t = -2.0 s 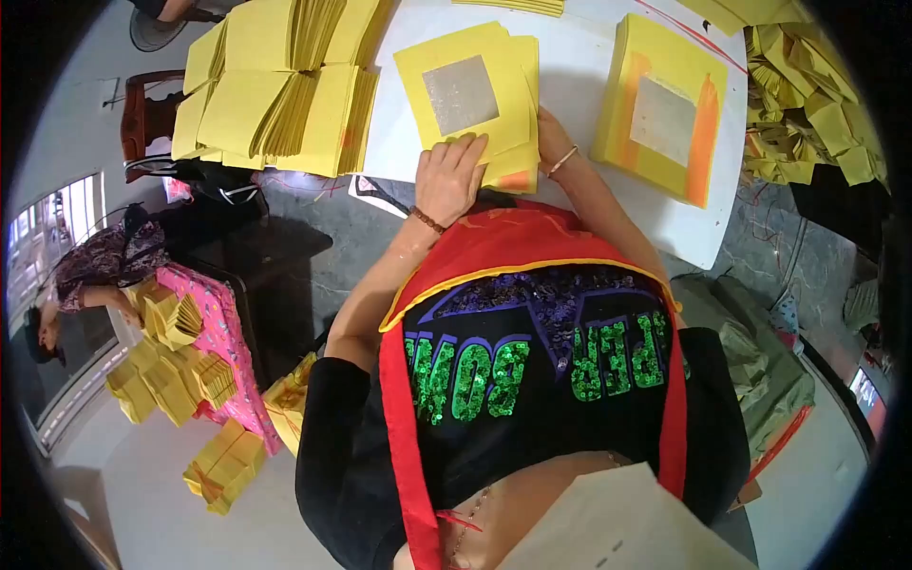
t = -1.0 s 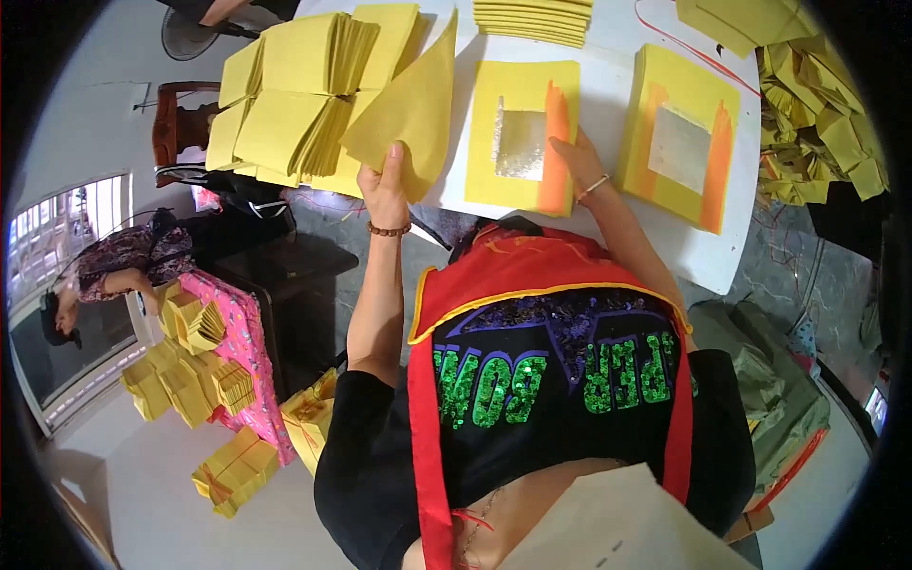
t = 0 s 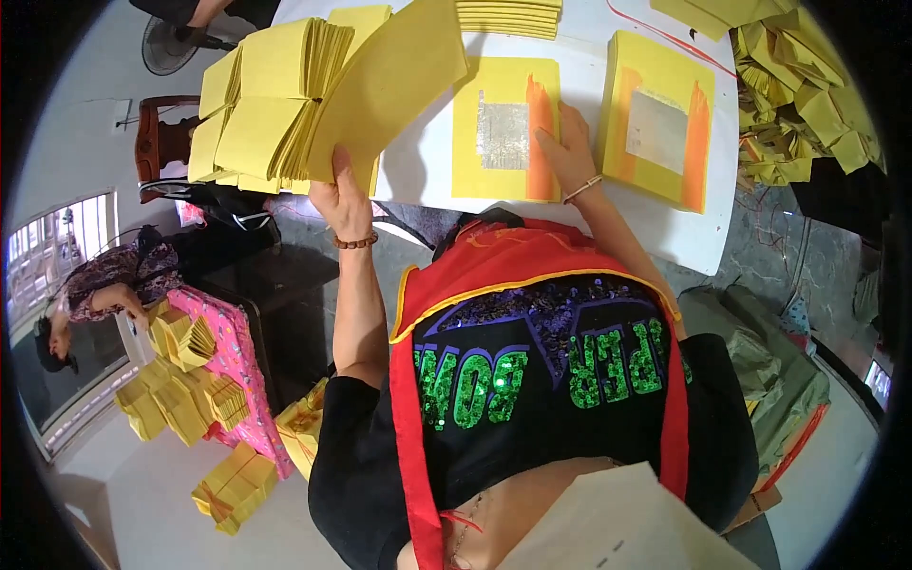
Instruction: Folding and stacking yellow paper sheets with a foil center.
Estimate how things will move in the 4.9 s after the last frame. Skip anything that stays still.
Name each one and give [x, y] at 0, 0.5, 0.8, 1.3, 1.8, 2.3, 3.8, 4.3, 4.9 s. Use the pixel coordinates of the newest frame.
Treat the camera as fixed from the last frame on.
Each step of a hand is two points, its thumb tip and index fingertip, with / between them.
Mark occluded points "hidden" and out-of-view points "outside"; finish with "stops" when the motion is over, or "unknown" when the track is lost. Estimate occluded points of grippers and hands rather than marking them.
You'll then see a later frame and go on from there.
stack of yellow paper sheets with a foil center: [388, 88] [484, 111] [467, 111] [480, 105] [488, 117] [485, 112] [467, 118] [425, 128] [494, 106]
left hand: [341, 151]/[340, 136] [467, 203]/[479, 167] [419, 126]/[407, 103] [434, 128]/[425, 102] [514, 153]/[448, 73] [515, 143]/[449, 74] [435, 135]/[408, 88] [378, 155]/[352, 112] [450, 126]/[442, 96]
right hand: [535, 135]/[562, 103] [515, 114]/[505, 89] [517, 116]/[503, 91] [532, 105]/[528, 86] [504, 80]/[476, 87] [502, 86]/[464, 90] [534, 105]/[495, 100] [545, 104]/[503, 98] [676, 109]/[610, 79]

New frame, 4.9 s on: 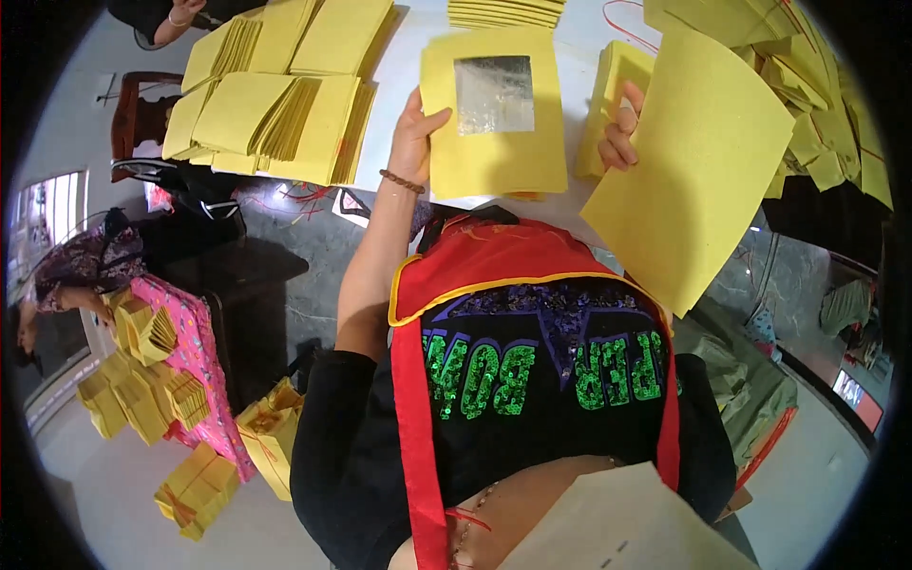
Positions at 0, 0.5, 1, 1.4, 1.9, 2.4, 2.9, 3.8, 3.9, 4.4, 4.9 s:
stack of yellow paper sheets with a foil center: [494, 100] [502, 120] [506, 120] [465, 94] [465, 94] [465, 94] [465, 94] [465, 94] [465, 94] [465, 94] [506, 108]
single yellow paper sheet with a foil center: hidden hidden hidden hidden hidden hidden hidden [530, 72] [526, 82] [712, 150] [708, 205]
left hand: [449, 112]/[444, 82] [465, 121]/[454, 86] [464, 118]/[437, 81] [543, 128]/[503, 45] [448, 73]/[485, 59] [547, 156]/[512, 51] [571, 198]/[547, 76] [442, 115]/[448, 80] [440, 111]/[449, 77] [463, 71]/[457, 38] [458, 150]/[454, 126]
right hand: [681, 122]/[623, 85] [690, 141]/[646, 101] [672, 130]/[626, 96] [561, 80]/[548, 77] [563, 75]/[544, 73] [530, 87]/[505, 90] [540, 94]/[514, 91] [559, 91]/[526, 86] [552, 102]/[523, 98] [734, 179]/[723, 153] [725, 223]/[731, 214]

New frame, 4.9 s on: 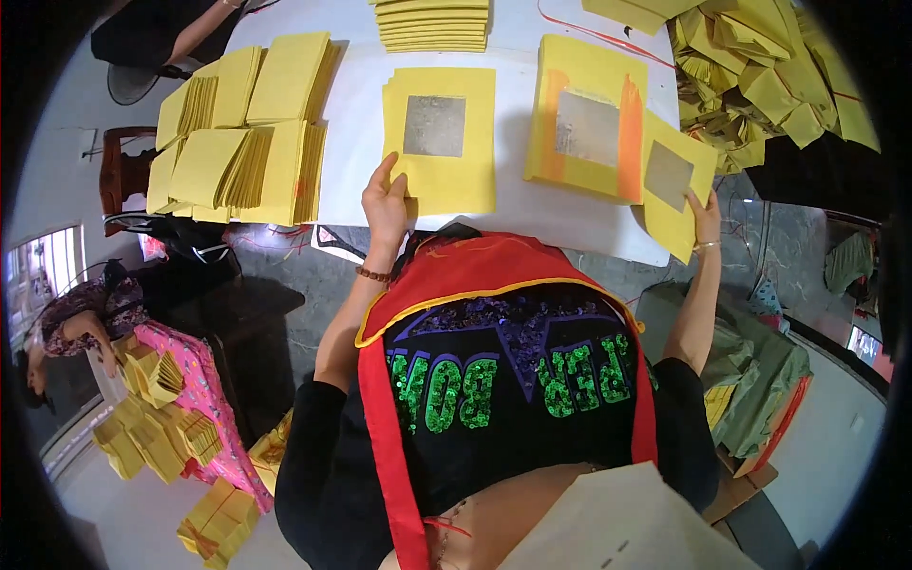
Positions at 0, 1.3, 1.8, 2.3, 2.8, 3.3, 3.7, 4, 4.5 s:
stack of yellow paper sheets with a foil center: [436, 128] [430, 141] [423, 133] [398, 157] [395, 155] [392, 134] [384, 118] [408, 105] [397, 132]
single yellow paper sheet with a foil center: [670, 177] [658, 156] stops
left hand: [401, 177]/[394, 155] [413, 170]/[376, 148] [384, 152]/[387, 135] [344, 199]/[323, 142] [362, 197]/[339, 151] [365, 177]/[360, 160] [359, 161]/[358, 147] [379, 183]/[369, 150] [379, 154]/[374, 134]
right hand: [690, 192]/[695, 181] [470, 174]/[488, 145] [461, 161]/[507, 113] [463, 152]/[472, 121] [457, 162]/[488, 95] [443, 137]/[461, 99] [453, 119]/[500, 91] [451, 123]/[447, 112] [435, 150]/[431, 133]

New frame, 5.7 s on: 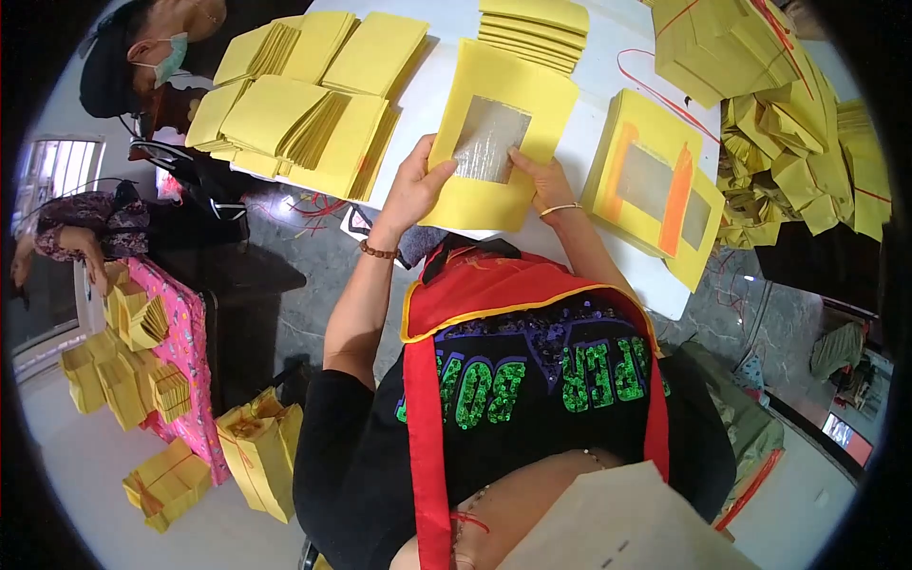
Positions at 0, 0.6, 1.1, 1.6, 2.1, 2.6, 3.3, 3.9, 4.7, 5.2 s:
stack of yellow paper sheets with a foil center: [492, 140] [484, 161] [494, 147] [494, 132] [495, 145] [496, 139] [490, 144] [488, 155] [478, 153] [487, 146]
left hand: [453, 162]/[454, 142] [453, 177]/[454, 162] [458, 162]/[459, 146] [458, 161]/[460, 144] [461, 182]/[467, 160] [481, 170]/[480, 140] [507, 165]/[509, 153] [540, 167]/[516, 149] [526, 152]/[508, 150] [445, 107]/[467, 107]
right hand: [515, 149]/[512, 144] [527, 158]/[523, 146] [517, 163]/[521, 146] [516, 146]/[518, 140] [517, 157]/[519, 147] [501, 156]/[495, 134] [527, 143]/[501, 138] [502, 183]/[523, 151] [552, 151]/[508, 136] [534, 148]/[546, 132]

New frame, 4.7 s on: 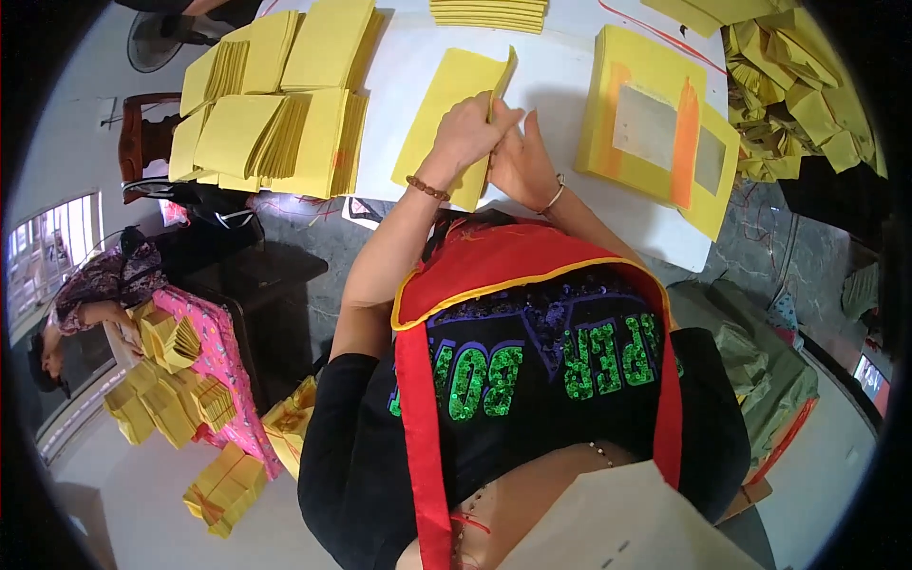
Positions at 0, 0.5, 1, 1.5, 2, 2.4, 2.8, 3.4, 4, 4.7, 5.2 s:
stack of yellow paper sheets with a foil center: [456, 123] [460, 115] [450, 128] [432, 122] [417, 88] [359, 117] [453, 131] [460, 124] [463, 120] [465, 130] [461, 95]
single yellow paper sheet with a foil center: [710, 162] [710, 162] [710, 162] [693, 156] [823, 147] [454, 95] hidden hidden hidden hidden hidden
left hand: [508, 112]/[490, 111] [402, 86]/[428, 80] [420, 125]/[416, 100] [402, 121]/[400, 100] [381, 99]/[369, 66] [341, 133]/[334, 98] [420, 127]/[421, 109] [432, 119]/[433, 101] [425, 122]/[407, 105] [395, 154]/[398, 113] [434, 109]/[422, 76]
right hand: [534, 107]/[485, 98] [512, 108]/[526, 86] [495, 134]/[511, 91] [728, 172]/[728, 176] [836, 183]/[841, 163] [498, 98]/[496, 86] [511, 108]/[496, 111] [497, 115]/[493, 114] [504, 120]/[493, 110] [503, 135]/[496, 117] [504, 97]/[497, 33]

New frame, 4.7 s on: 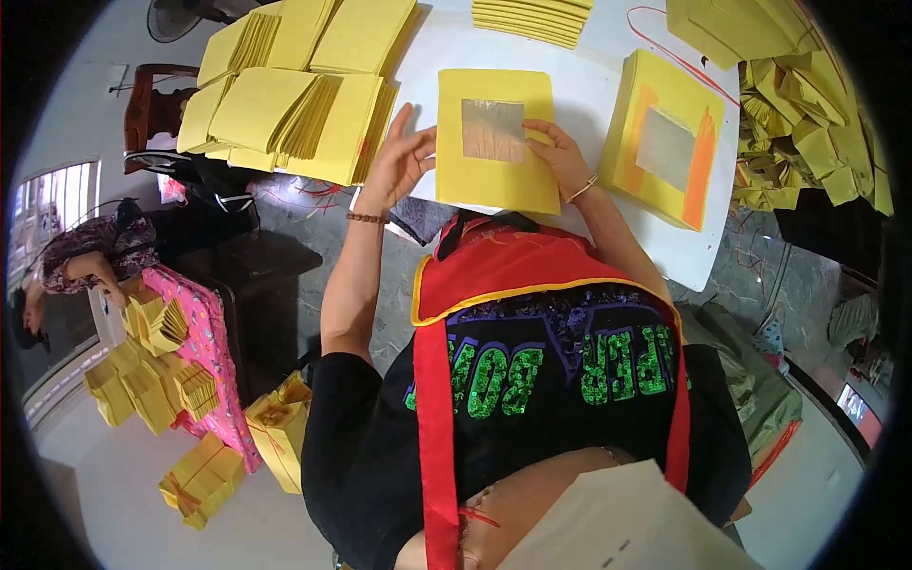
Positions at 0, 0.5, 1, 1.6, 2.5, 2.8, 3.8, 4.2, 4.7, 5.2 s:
stack of yellow paper sheets with a foil center: [493, 133] [499, 97] [491, 112] [497, 167] [500, 132] [499, 151] [491, 149] [494, 129] stops
left hand: [424, 147]/[429, 108] [467, 108]/[459, 74] [448, 100]/[440, 81] [459, 139]/[458, 116] [439, 140]/[435, 100] [474, 177]/[484, 146] [470, 179]/[477, 163] [462, 139]/[452, 136] [458, 140]/[426, 109] [506, 134]/[510, 113]
right hand: [528, 143]/[522, 124] [543, 105]/[546, 43] [534, 110]/[536, 86] [531, 136]/[525, 122] [534, 131]/[521, 128] [529, 142]/[518, 141] [540, 180]/[534, 159] [534, 140]/[551, 121] [530, 137]/[542, 126] [529, 138]/[542, 129]

